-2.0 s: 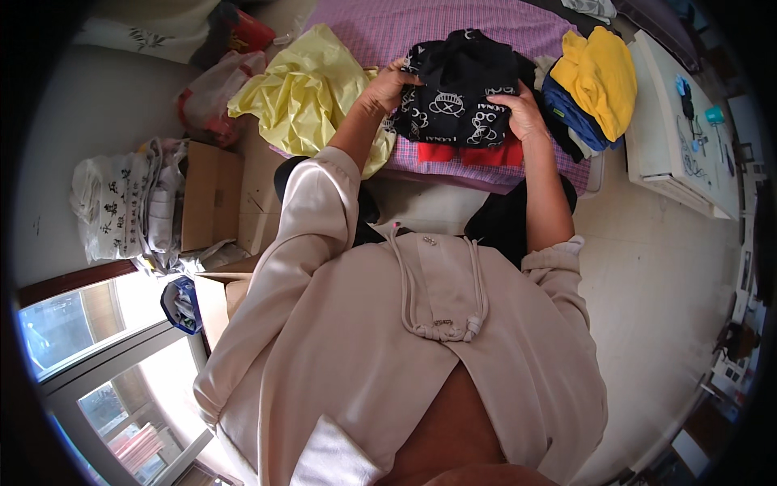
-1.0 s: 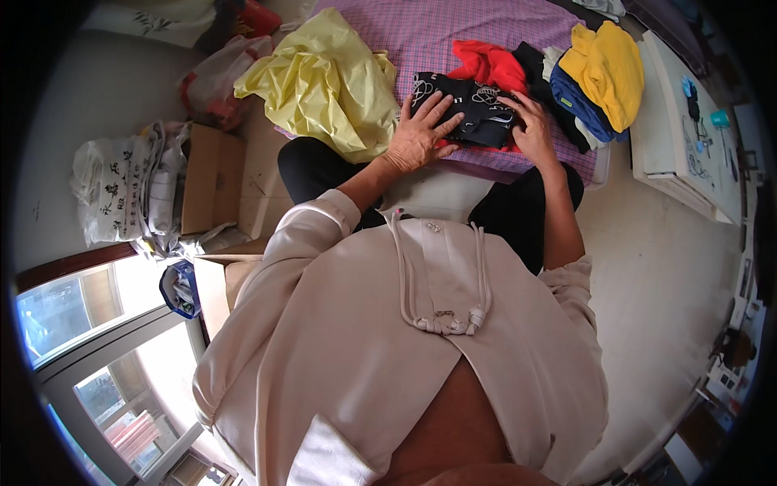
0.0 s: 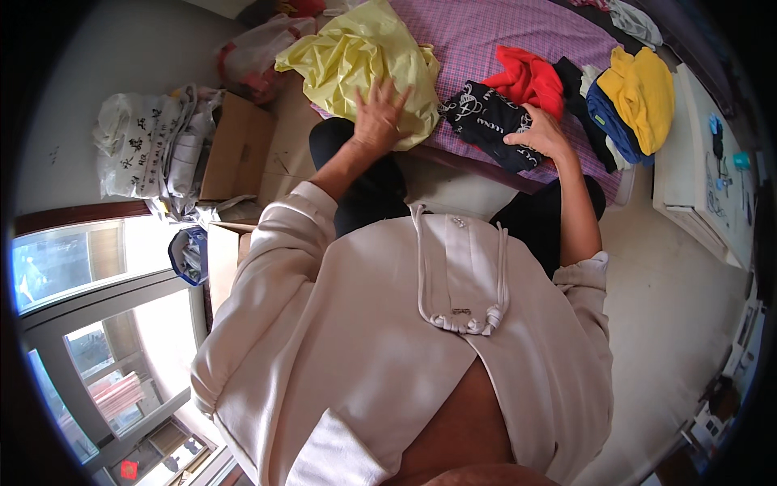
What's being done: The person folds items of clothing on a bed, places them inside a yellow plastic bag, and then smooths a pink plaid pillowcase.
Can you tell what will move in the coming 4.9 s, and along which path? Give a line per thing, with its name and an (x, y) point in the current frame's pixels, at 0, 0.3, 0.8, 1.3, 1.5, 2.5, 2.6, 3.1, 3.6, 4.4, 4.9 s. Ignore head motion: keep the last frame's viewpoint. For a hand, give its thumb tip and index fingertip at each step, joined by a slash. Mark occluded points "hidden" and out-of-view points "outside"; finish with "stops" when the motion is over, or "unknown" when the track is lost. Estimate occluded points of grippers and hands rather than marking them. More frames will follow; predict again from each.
black garment with white print: (490, 124) (499, 120) (505, 120) (504, 126) (528, 116) (457, 88) (470, 103) (454, 70) (392, 46) (401, 56) (377, 49)
yellow plastic bag: (364, 73) (364, 73) (357, 68) (384, 45) (395, 43) (426, 88) (436, 89) (446, 90) (416, 80) (415, 76) (388, 65)
left hand: (407, 129)/(408, 86) (413, 95)/(398, 58) (409, 72)/(385, 49) (318, 29)/(328, 4) (304, 17)/(315, 1) (366, 76)/(374, 60) (350, 86)/(360, 77) (367, 109)/(388, 92) (351, 66)/(305, 34) (315, 26)/(335, 34) (285, 21)/(309, 17)
right hand: (510, 138)/(518, 111) (519, 137)/(520, 117) (523, 137)/(526, 119) (522, 141)/(525, 123) (548, 144)/(550, 123) (486, 89)/(465, 80) (486, 86)/(474, 82) (465, 54)/(453, 52) (388, 59)/(401, 52) (394, 38)/(395, 46) (376, 57)/(393, 59)

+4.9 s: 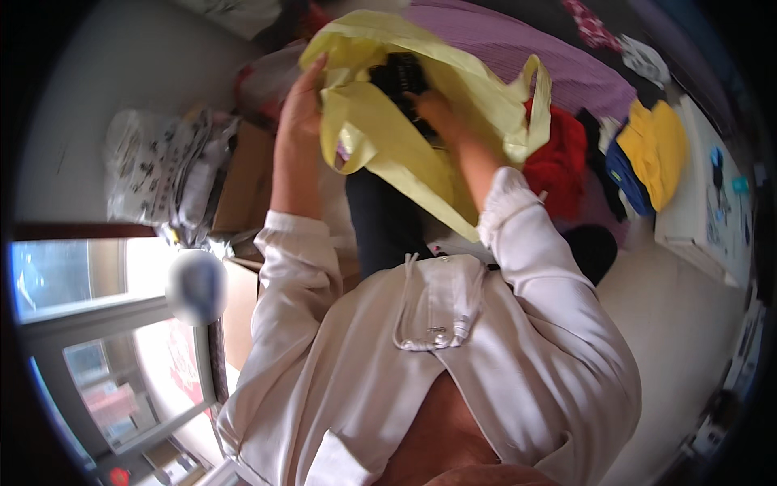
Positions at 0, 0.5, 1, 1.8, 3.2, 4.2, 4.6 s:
black garment with white print: (402, 90) (456, 101) stops
yellow plastic bag: (425, 119) (428, 117) (433, 114) (428, 118) (438, 134) (432, 141) (425, 137)
yellow garment: (653, 148) (653, 148) (653, 148) (645, 128) (419, 100) (422, 136) (410, 132)
left hand: (319, 59)/(344, 56) (336, 84)/(337, 60) (347, 112)/(347, 85) (374, 157)/(380, 141) (372, 173)/(368, 147) (383, 197)/(371, 157) (370, 193)/(362, 144)
right hand: (402, 98)/(417, 101) (511, 143)/(507, 129) (676, 185)/(669, 186) (657, 136)/(654, 135) (457, 103)/(442, 93) (430, 140)/(428, 120) (409, 145)/(422, 130)

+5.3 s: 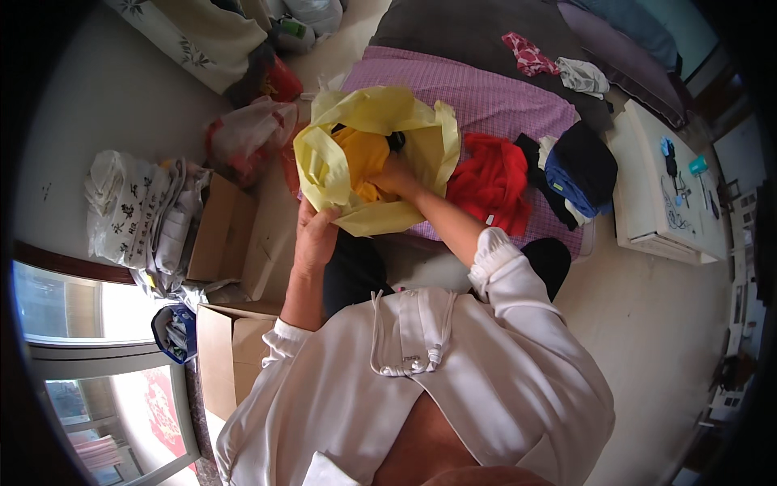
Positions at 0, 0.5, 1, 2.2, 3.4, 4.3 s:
yellow plastic bag: (374, 158) (371, 157) (376, 155) (370, 156) (370, 156) (357, 163)
plain black garment: (585, 162) (585, 162) (578, 154) (586, 151) (505, 220) (475, 143)
left hand: (332, 210)/(325, 174) (318, 207)/(313, 177) (319, 206)/(311, 174) (358, 239)/(373, 232) (482, 229)/(485, 198) (371, 105)/(374, 73)
right hand: (367, 176)/(380, 160) (551, 143)/(553, 140) (589, 173)/(601, 189) (606, 164)/(602, 161) (535, 267)/(523, 215) (506, 158)/(492, 150)

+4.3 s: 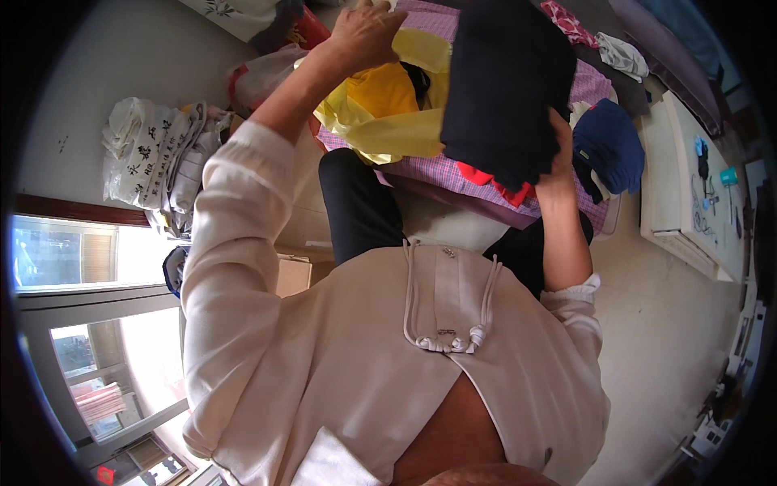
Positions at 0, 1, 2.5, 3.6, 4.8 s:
yellow plastic bag: (382, 100) (405, 93) (390, 81) (400, 86) (400, 86)
plain black garment: (506, 87) (385, 88) (384, 66) stops
blue garment with red label: (609, 146) (609, 146) (609, 146) (616, 144) (662, 155)
left hand: (400, 42)/(405, 11) (387, 22)/(395, 9) outside (416, 192)/(423, 180) (456, 152)/(481, 158)
right hand: (538, 108)/(524, 98) (385, 78)/(377, 79) (354, 91)/(354, 60) (588, 166)/(614, 135) (683, 166)/(673, 156)

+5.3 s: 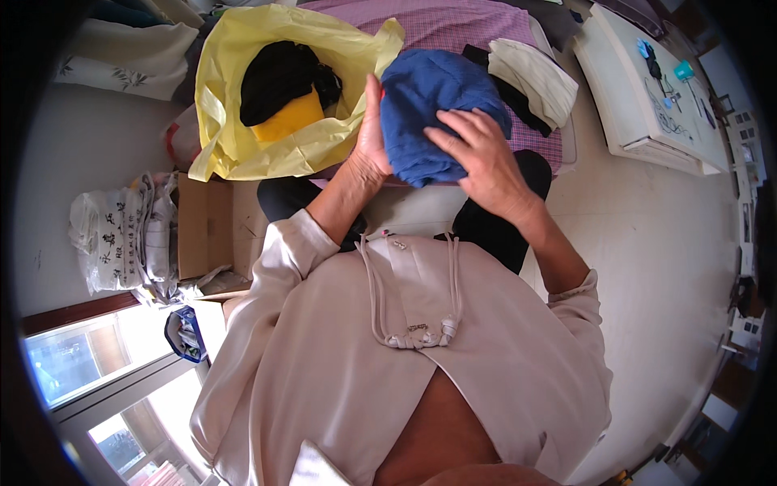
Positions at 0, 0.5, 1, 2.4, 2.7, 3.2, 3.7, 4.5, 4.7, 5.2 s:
blue garment with red label: (442, 114) (430, 130) (421, 140) (276, 118) (287, 120) (293, 122) stops
cream garment: (534, 80) (534, 80) (534, 80) (534, 80) (534, 80) (534, 80) (533, 80) (538, 72) (539, 62) (414, 80)
left hand: (367, 72)/(441, 79) (400, 124)/(431, 111) (409, 144)/(408, 119) (282, 118)/(285, 97) (300, 133)/(288, 106) (312, 137)/(286, 106) unknown
right hand: (457, 165)/(437, 128) (471, 132)/(484, 99) (446, 143)/(448, 113) (303, 115)/(287, 114) (315, 116)/(294, 112) (374, 81)/(367, 73) (557, 101)/(577, 109) (558, 76)/(564, 71) (557, 62)/(567, 53) (494, 70)/(479, 54)

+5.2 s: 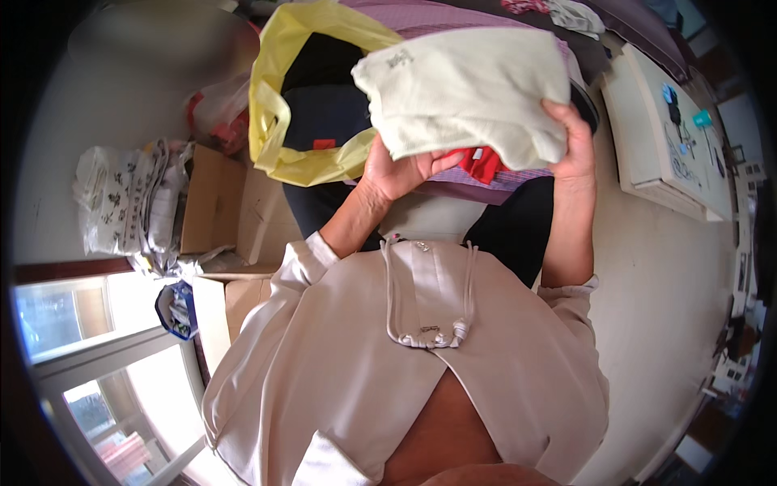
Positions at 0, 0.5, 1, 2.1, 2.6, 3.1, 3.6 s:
cream garment: (467, 95) (368, 117) (335, 73) (322, 64) stops
black garment with gray stripe: (583, 107) (583, 107) (583, 107) (583, 107) (557, 111) stops
left hand: (385, 109)/(439, 110) (316, 114)/(319, 102) (297, 75)/(295, 55) (330, 76)/(315, 53) (339, 72)/(316, 52) unknown
right hand: (546, 102)/(532, 83) (422, 115)/(415, 97) (372, 59)/(364, 60) (345, 95)/(344, 75) (577, 131)/(591, 136) (578, 120)/(585, 133) (569, 108)/(558, 117)

